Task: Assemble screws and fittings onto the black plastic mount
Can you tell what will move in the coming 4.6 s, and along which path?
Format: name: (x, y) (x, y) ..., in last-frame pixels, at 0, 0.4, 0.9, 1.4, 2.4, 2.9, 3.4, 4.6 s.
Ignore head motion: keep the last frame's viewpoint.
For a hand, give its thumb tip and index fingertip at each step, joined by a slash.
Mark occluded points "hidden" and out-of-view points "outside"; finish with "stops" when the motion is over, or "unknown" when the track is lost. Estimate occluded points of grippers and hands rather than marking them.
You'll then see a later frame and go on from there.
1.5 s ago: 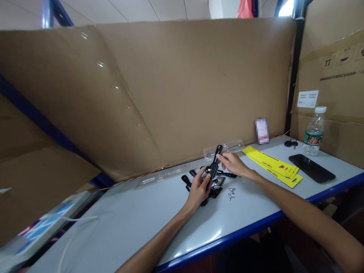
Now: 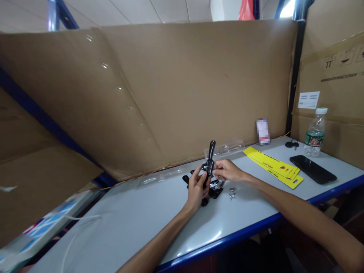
black plastic mount with handle: (209, 165) (210, 165) (214, 165) (214, 167) (219, 171) (254, 163) stops
black plastic mount arm: (223, 174) (223, 174) (223, 174) (223, 174) (223, 174) (223, 174) (223, 174) (211, 166)
left hand: (210, 170)/(209, 165) (210, 170)/(209, 166) (212, 176)/(213, 166) (211, 177)/(214, 167) (221, 179)/(223, 172) (199, 165)/(202, 164) (189, 166)/(193, 166) (206, 172)/(204, 161)
right hand: (212, 173)/(214, 174) (218, 169)/(216, 165) (209, 174)/(213, 168) (211, 173)/(214, 172) (219, 153)/(220, 162) (241, 152)/(245, 155) (242, 155)/(245, 157) (221, 166)/(221, 166)

